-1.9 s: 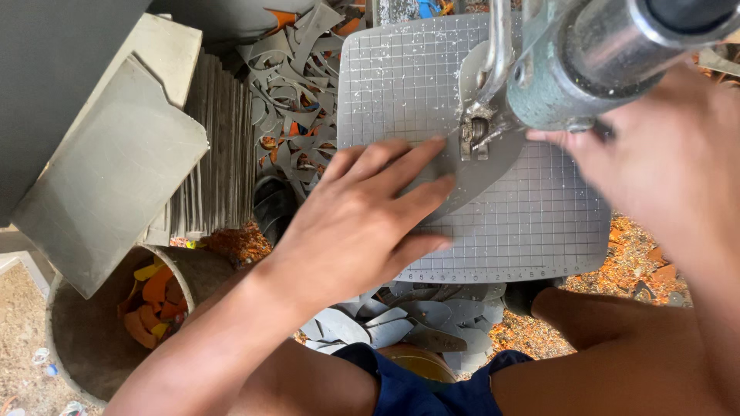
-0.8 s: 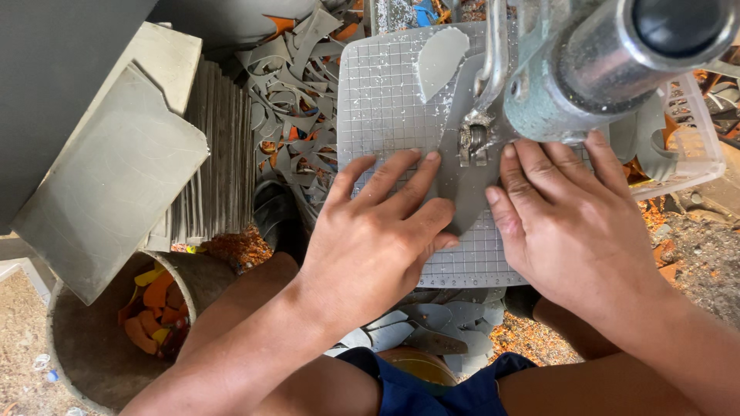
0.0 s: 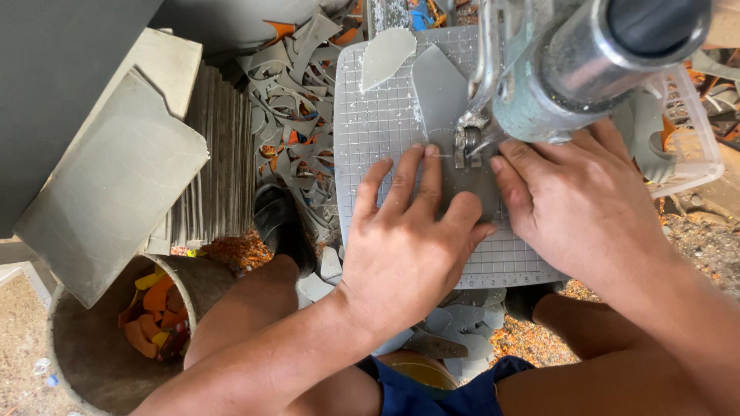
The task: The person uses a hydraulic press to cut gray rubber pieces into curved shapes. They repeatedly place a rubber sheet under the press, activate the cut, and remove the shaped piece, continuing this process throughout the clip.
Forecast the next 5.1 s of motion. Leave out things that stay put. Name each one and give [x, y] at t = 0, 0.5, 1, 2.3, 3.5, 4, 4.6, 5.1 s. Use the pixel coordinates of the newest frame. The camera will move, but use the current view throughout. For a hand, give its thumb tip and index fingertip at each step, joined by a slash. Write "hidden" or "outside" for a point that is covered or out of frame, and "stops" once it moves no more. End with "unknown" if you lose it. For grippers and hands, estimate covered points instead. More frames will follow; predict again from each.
gray rubber piece: [457, 139] [459, 132] [456, 132] [438, 125] [438, 101] [449, 39] hidden hidden
left hand: [488, 231]/[455, 209] [389, 96]/[375, 45] [424, 180]/[441, 132] [421, 197]/[423, 144] [430, 184]/[419, 120] [421, 164]/[420, 150] [271, 155]/[242, 118] [272, 170]/[244, 140]
right hand: [499, 167]/[505, 144] [455, 233]/[500, 195] [468, 215]/[500, 187] [511, 169]/[511, 157] [522, 157]/[506, 153] [566, 96]/[577, 83] [516, 239]/[523, 227] [418, 295]/[425, 266]

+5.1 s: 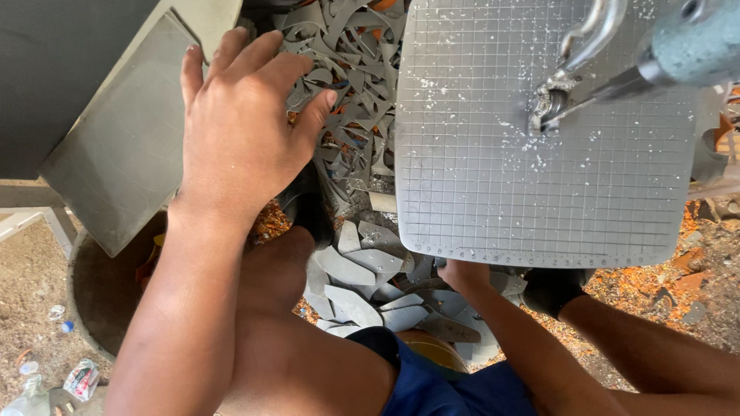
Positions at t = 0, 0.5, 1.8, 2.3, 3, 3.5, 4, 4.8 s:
gray rubber piece: hidden [470, 316] [563, 152] [561, 146] [557, 140] [551, 135] [550, 134] [558, 138]
left hand: [330, 103]/[305, 67] [366, 99]/[346, 58] [513, 204]/[508, 157] [491, 178]/[496, 134] [475, 140]/[488, 95] [484, 106]/[466, 75] [529, 213]/[495, 129] [504, 163]/[498, 90]
right hand: [437, 273]/[447, 245] [520, 331]/[496, 294] [610, 169]/[605, 122] [602, 178]/[609, 128] [565, 188]/[602, 145] [544, 186]/[608, 128] [615, 214]/[611, 179] [565, 221]/[577, 179]

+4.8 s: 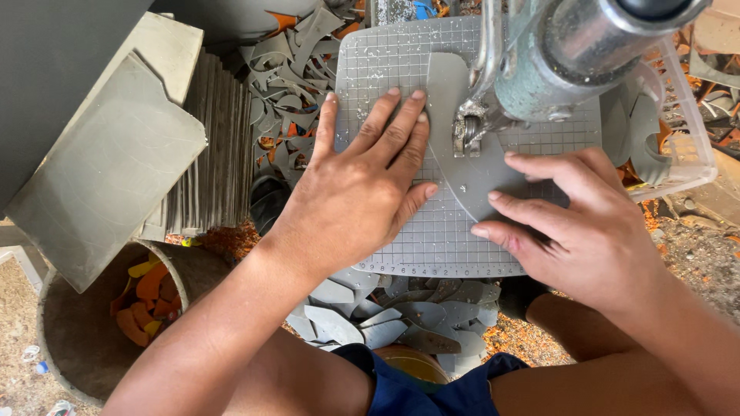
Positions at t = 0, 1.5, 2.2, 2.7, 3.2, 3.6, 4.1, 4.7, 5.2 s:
gray rubber piece: [476, 164] [471, 161] [467, 147] [469, 134] [463, 121] [464, 113] [464, 106] [460, 94] hidden
left hand: [430, 190]/[419, 124] [473, 216]/[432, 173] [451, 197]/[425, 148] [447, 188]/[429, 129] [442, 175]/[433, 116] [439, 166]/[435, 102] [440, 161]/[453, 102] [439, 142]/[448, 93] [377, 95]/[403, 36]
right hand: [494, 238]/[498, 201] [498, 207]/[509, 161] [484, 193]/[504, 150] [487, 185]/[505, 146] [498, 174]/[502, 143] [499, 173]/[500, 136] [501, 169]/[506, 137] [504, 165]/[507, 143] [626, 83]/[643, 59]

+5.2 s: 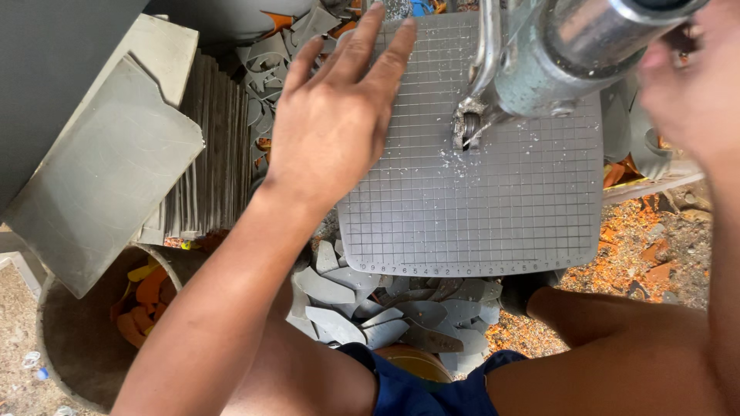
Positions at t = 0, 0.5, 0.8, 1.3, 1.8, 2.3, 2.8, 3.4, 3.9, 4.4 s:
gray rubber piece: hidden hidden hidden [408, 311] [502, 201] [503, 172] [498, 164] [494, 162] [484, 158] [482, 154]
left hand: [378, 81]/[403, 20] [320, 121]/[316, 96] [301, 138]/[294, 119] [323, 135]/[313, 113] [449, 270]/[437, 209] [461, 226]/[449, 188] [463, 211]/[448, 180] [444, 197]/[432, 163] [428, 176]/[416, 126] [424, 149]/[405, 97]
right hand: [624, 69]/[641, 46] [503, 254]/[503, 246] [441, 277]/[430, 262] [473, 329]/[428, 304] [557, 168]/[573, 125] [552, 198]/[550, 141] [544, 180]/[545, 129] [542, 183]/[546, 137] [511, 197]/[539, 154] [493, 202]/[539, 162]

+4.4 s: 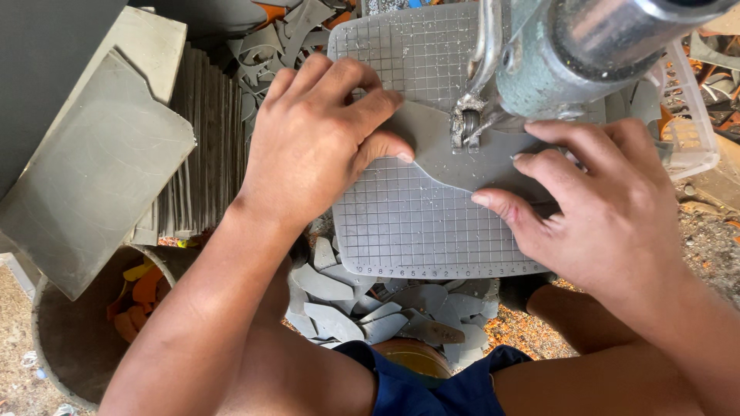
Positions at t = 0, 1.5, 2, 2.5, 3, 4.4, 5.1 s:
gray rubber piece: [472, 158] [471, 160] [470, 161] [465, 152] [472, 148] [461, 130] [457, 109]
left hand: [413, 154]/[391, 101] [445, 203]/[423, 122] [438, 180]/[426, 103] [436, 154]/[424, 82] [500, 217]/[439, 186] [448, 185]/[424, 135] [436, 163]/[426, 108]
right hand: [484, 206]/[530, 165] [487, 237]/[501, 189] [455, 230]/[488, 186] [456, 226]/[492, 162] [518, 147]/[507, 113] [498, 142]/[507, 116] [494, 144]/[519, 111]

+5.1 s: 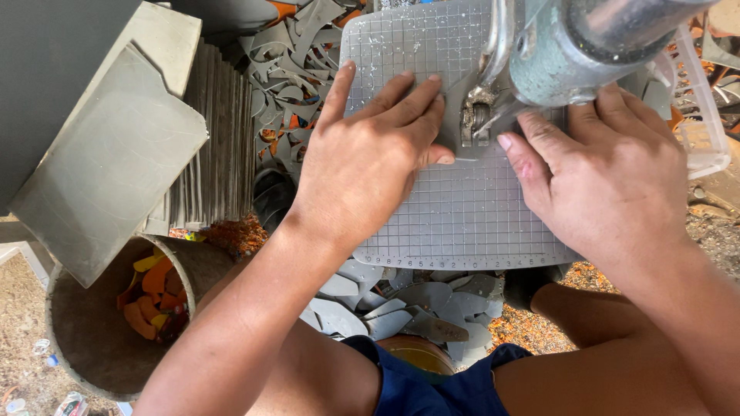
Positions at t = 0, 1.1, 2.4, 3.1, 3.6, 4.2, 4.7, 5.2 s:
gray rubber piece: [467, 106] [468, 76] hidden hidden hidden hidden hidden hidden
thin gray rubber offcut strip: hidden hidden [258, 145] [270, 202] hidden hidden hidden hidden
gray rubber piece: hidden hidden hidden [588, 227] [487, 196] [464, 160] [465, 155] [481, 155]
left hand: [445, 160]/[437, 105] [437, 136]/[448, 86] [280, 140]/[273, 129] [323, 181]/[317, 165] [434, 246]/[426, 187] [419, 183]/[408, 128] [429, 183]/[408, 137] [450, 193]/[415, 163]
right hand: [504, 142]/[530, 109] [513, 126]/[544, 124] [428, 303]/[427, 280] [616, 262]/[601, 246] [545, 247]/[537, 200] [505, 233]/[501, 195] [515, 220]/[510, 187] [530, 177]/[541, 151]

